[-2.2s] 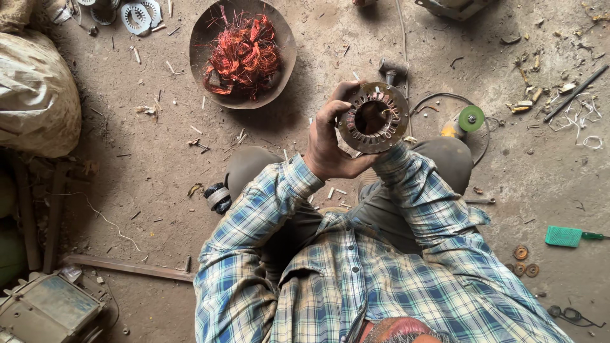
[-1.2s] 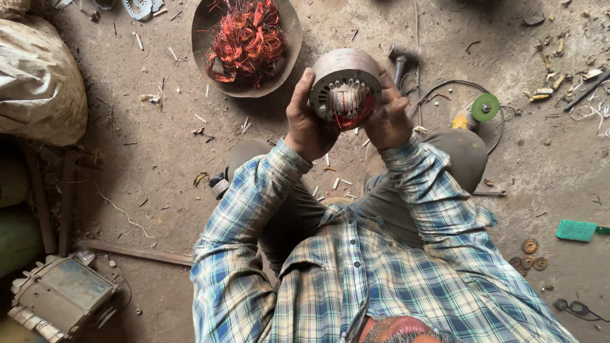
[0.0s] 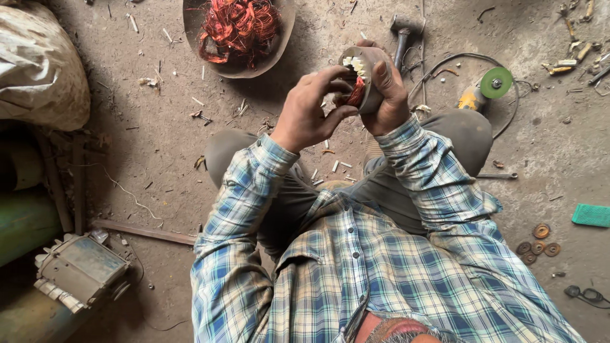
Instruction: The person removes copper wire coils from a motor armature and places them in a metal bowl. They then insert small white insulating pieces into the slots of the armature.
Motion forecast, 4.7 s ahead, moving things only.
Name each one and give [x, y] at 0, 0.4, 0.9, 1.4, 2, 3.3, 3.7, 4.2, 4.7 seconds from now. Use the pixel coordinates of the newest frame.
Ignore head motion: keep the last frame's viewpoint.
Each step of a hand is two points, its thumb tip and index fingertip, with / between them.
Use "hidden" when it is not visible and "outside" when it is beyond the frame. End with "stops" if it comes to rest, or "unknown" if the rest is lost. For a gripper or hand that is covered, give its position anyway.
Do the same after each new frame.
round slotted metal motor core: [364, 80] [363, 80] [359, 88] [353, 88] [354, 88] [344, 91] [340, 91] [343, 91] [344, 95]
thick copper wire coil: [356, 93] [351, 95] [342, 101] [337, 98] [338, 97] [343, 113] [342, 110] [342, 111] [335, 112]
left hand: [353, 109]/[342, 67] [347, 107]/[333, 49] [336, 109]/[325, 71] [339, 107]/[325, 63] [338, 105]/[326, 72] [343, 118]/[345, 116] [339, 119]/[333, 115] [332, 115]/[322, 105] [352, 125]/[329, 88]
right hand: [388, 62]/[361, 42] [363, 78]/[363, 44] [353, 88]/[361, 50] [346, 102]/[363, 52] [342, 91]/[358, 53] [350, 103]/[342, 56] [347, 102]/[337, 60] [351, 104]/[338, 62] [352, 112]/[337, 63]

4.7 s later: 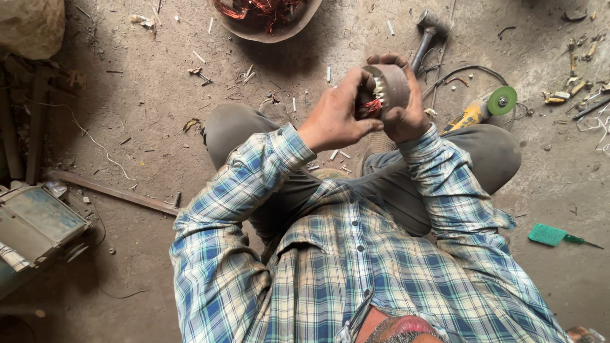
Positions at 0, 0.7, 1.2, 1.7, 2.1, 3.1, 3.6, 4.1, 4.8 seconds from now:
round slotted metal motor core: [386, 91] [375, 90] [377, 94] [382, 108] [405, 111] [477, 71] [449, 39] [434, 56] [430, 71]
thick copper wire coil: [372, 107] [373, 107] [366, 114] [375, 130] [401, 129] [478, 93] [454, 72] [426, 87] [411, 87]
thin copper wire bundle: hidden hidden [362, 112] [366, 125] [371, 84] hidden hidden hidden hidden
left hand: [384, 124]/[370, 80] [380, 119]/[366, 99] [368, 123]/[366, 112] [361, 133]/[362, 125] [364, 91]/[365, 96] unknown
right hand: [395, 112]/[384, 54] [385, 106]/[379, 58] [375, 117]/[382, 65] [379, 128]/[390, 79] [430, 117]/[412, 82] [546, 78]/[475, 43] [510, 35]/[448, 7] [480, 59]/[444, 16] [442, 77]/[435, 16]

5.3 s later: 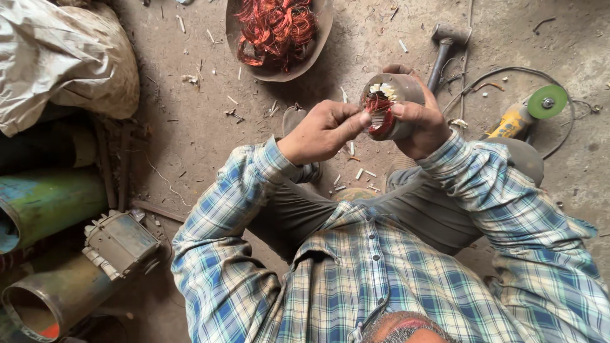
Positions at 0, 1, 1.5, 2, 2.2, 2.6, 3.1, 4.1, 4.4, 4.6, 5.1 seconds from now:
round slotted metal motor core: [392, 105] [407, 82] [405, 79] [395, 89] [402, 85] [412, 72] [406, 75] [384, 99] [381, 103] [385, 103] [387, 96]
thick copper wire coil: [383, 126] [407, 96] [397, 100] [382, 110] [393, 92] [409, 73] [402, 78] [370, 107] [364, 108] [368, 111] [373, 109]
small copper wire bundle: [374, 107] [263, 18] hidden hidden hidden hidden hidden hidden hidden hidden hidden
copper strand with white sleeve: hidden hidden hidden hidden [347, 52] [262, 12] hidden hidden hidden hidden hidden
left hand: [365, 121]/[368, 131] [266, 19]/[254, 11] [346, 48]/[348, 17] [364, 102]/[371, 91] [321, 65]/[320, 69] [250, 13]/[248, 26] [309, 20]/[306, 8] [375, 125]/[366, 64] [366, 123]/[360, 77] [367, 122]/[356, 82] [366, 122]/[359, 92]
right hand: [399, 109]/[385, 69] [436, 74]/[403, 50] [437, 67]/[410, 35] [403, 81]/[397, 44] [418, 64]/[410, 43] [451, 38]/[421, 40] [444, 42]/[411, 45] [380, 98]/[383, 59] [376, 106]/[377, 68] [380, 110]/[379, 66] [388, 109]/[386, 60]

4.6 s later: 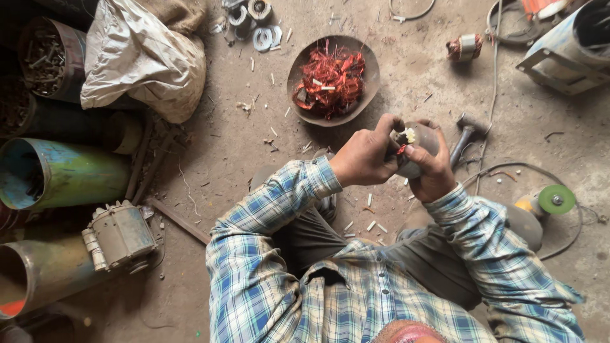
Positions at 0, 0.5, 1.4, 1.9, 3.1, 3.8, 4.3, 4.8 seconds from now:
round slotted metal motor core: [415, 149] [417, 145] [439, 154] [438, 154] [391, 183] [375, 173] stops
thick copper wire coil: [400, 151] [405, 150] [355, 110] [350, 101] [379, 107] [389, 121] [397, 120] [398, 127]
white insulating sleeve: hidden hidden [366, 100] [361, 93] [392, 100] [397, 117] [405, 118] [411, 120]
left hand: [398, 159]/[398, 126] [396, 159]/[399, 133] [342, 112]/[355, 92] [345, 105]/[354, 87] [370, 110]/[372, 94] [387, 122]/[392, 110] [393, 119]/[399, 108] [399, 128]/[403, 118]
right hand: [411, 150]/[416, 122] [418, 150]/[421, 119] [453, 149]/[438, 133] [469, 152]/[435, 127] [384, 197]/[386, 168] [400, 118]/[394, 119] [406, 122]/[399, 117] [408, 129]/[410, 120]

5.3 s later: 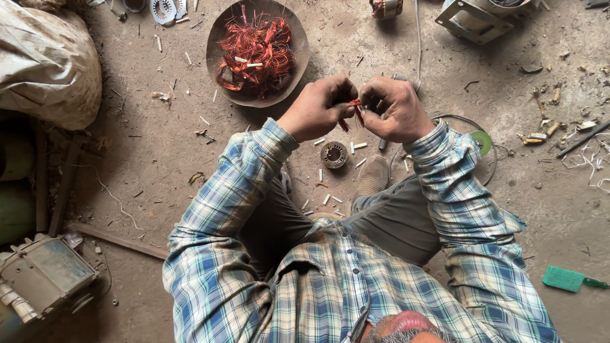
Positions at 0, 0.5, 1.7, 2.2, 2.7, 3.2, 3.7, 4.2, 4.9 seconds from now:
thick copper wire coil: [352, 110] [334, 93] [359, 70] [364, 85] [365, 85] [341, 67] [347, 71] stops
left hand: [353, 109]/[353, 98] [331, 88]/[332, 79] [340, 66]/[350, 55] [349, 75]/[352, 64] [353, 74]/[351, 67] [334, 56]/[335, 55] [336, 63]/[338, 60] [337, 63]/[338, 62] [332, 63]/[331, 60]
right hand: [368, 111]/[368, 105] [390, 104]/[393, 102] [352, 95]/[359, 75] [350, 96]/[353, 81] [352, 100]/[360, 89] [355, 99]/[370, 78] [352, 100]/[364, 92] [349, 106]/[359, 100] [360, 96]/[364, 94]

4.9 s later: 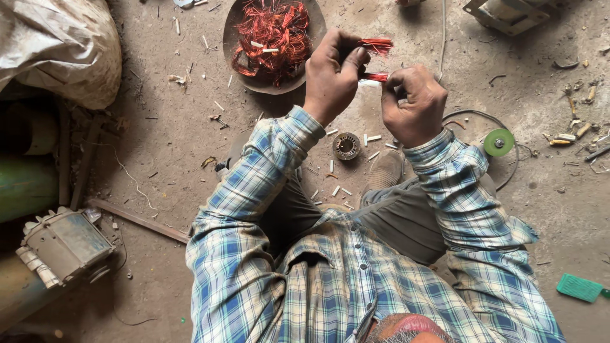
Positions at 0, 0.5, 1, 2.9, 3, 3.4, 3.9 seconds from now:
right hand: [387, 84]/[393, 83] [375, 88]/[386, 66] [375, 92]/[379, 82] [355, 139]/[337, 123] [355, 140]/[337, 123] [352, 140]/[335, 117] [358, 139]/[339, 116]

